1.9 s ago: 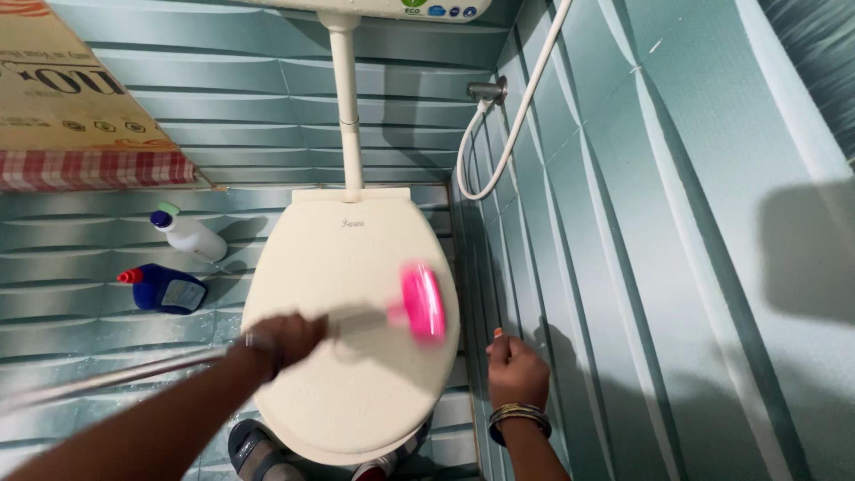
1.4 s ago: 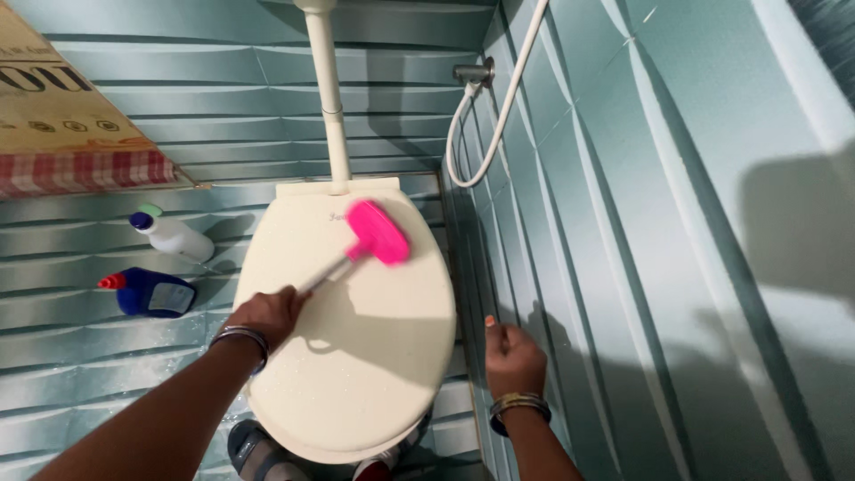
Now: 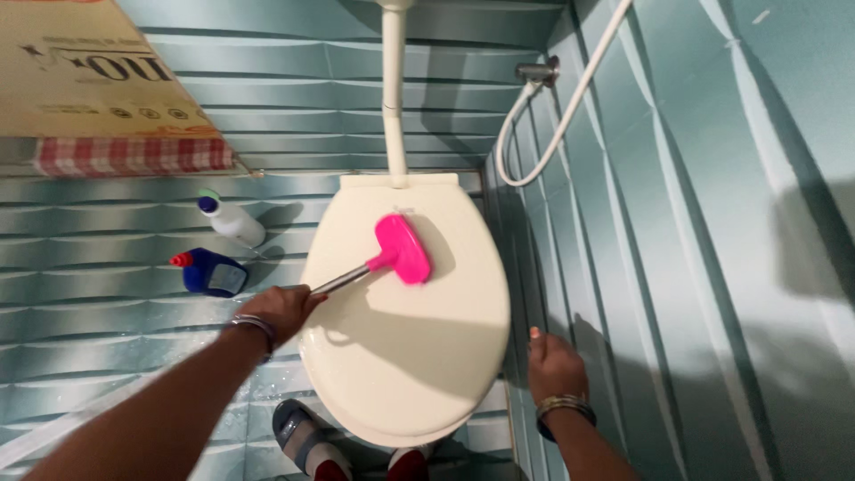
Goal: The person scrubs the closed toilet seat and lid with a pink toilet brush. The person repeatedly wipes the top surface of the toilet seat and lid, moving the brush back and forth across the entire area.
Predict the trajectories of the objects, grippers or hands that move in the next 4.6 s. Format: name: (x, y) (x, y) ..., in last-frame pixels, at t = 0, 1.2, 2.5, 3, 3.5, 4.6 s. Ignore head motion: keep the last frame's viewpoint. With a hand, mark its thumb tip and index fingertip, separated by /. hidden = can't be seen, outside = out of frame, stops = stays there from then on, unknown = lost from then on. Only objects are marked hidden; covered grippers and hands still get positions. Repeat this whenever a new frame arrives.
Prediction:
pink toilet brush with long metal handle: (337, 282) (362, 402) (347, 412) (295, 326) (340, 287) (340, 262)
left hand: (323, 308)/(307, 315) (345, 414)/(320, 416) (336, 418)/(311, 410) (281, 337)/(259, 347) (326, 296)/(312, 315) (322, 277)/(314, 297)
right hand: (534, 331)/(536, 351) (486, 321)/(487, 339) (491, 344)/(494, 359) (502, 353)/(507, 366) (518, 306)/(516, 310) (442, 209)/(457, 181)

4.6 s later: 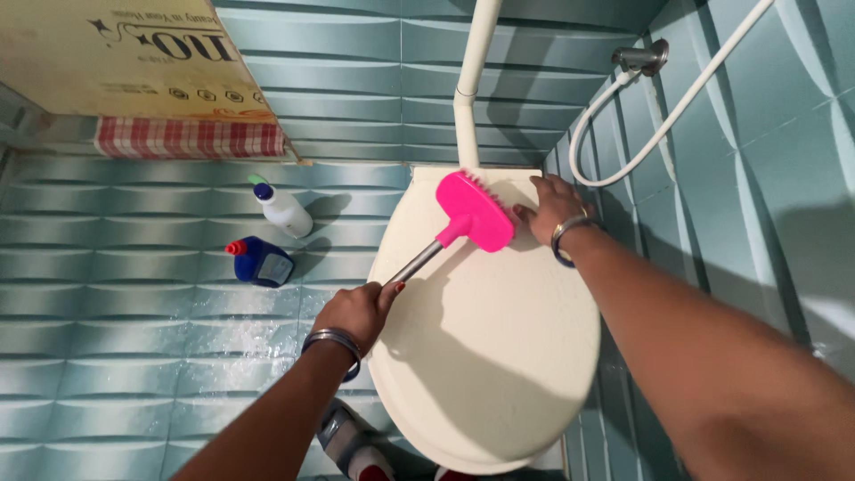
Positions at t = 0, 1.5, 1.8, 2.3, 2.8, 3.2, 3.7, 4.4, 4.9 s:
pink toilet brush with long metal handle: (415, 265) (393, 243) (392, 243) (389, 238) (388, 240) (384, 244) (290, 266) (266, 272) (307, 273)
left hand: (400, 282)/(384, 301) (379, 264)/(368, 291) (377, 264)/(368, 291) (373, 256)/(370, 277) (373, 259)/(371, 279) (367, 262)/(365, 283) (273, 291)/(275, 314) (253, 297)/(259, 324) (291, 297)/(290, 324)
right hand: (517, 209)/(533, 178) (504, 206)/(505, 175) (511, 204)/(512, 174) (509, 218)/(510, 186) (512, 213)/(512, 182) (498, 212)/(490, 178) (381, 265)/(388, 226) (368, 322)/(370, 305) (433, 280)/(446, 252)

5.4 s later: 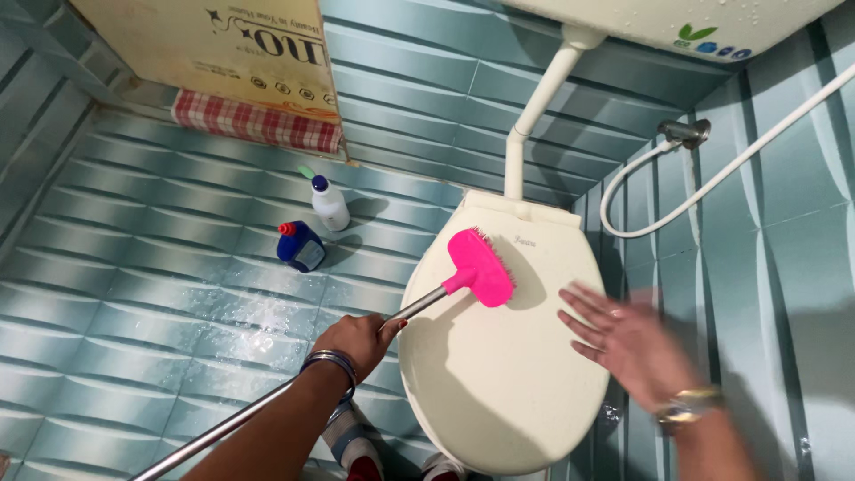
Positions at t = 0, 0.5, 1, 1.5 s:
pink toilet brush with long metal handle: (419, 305) (433, 311) (489, 331) (437, 314)
left hand: (404, 318)/(387, 334) (420, 328)/(399, 341) (477, 338)/(440, 346) (426, 317)/(390, 328)
right hand: (619, 291)/(596, 302) (655, 290)/(655, 275) (645, 315)/(628, 311) (664, 337)/(645, 336)

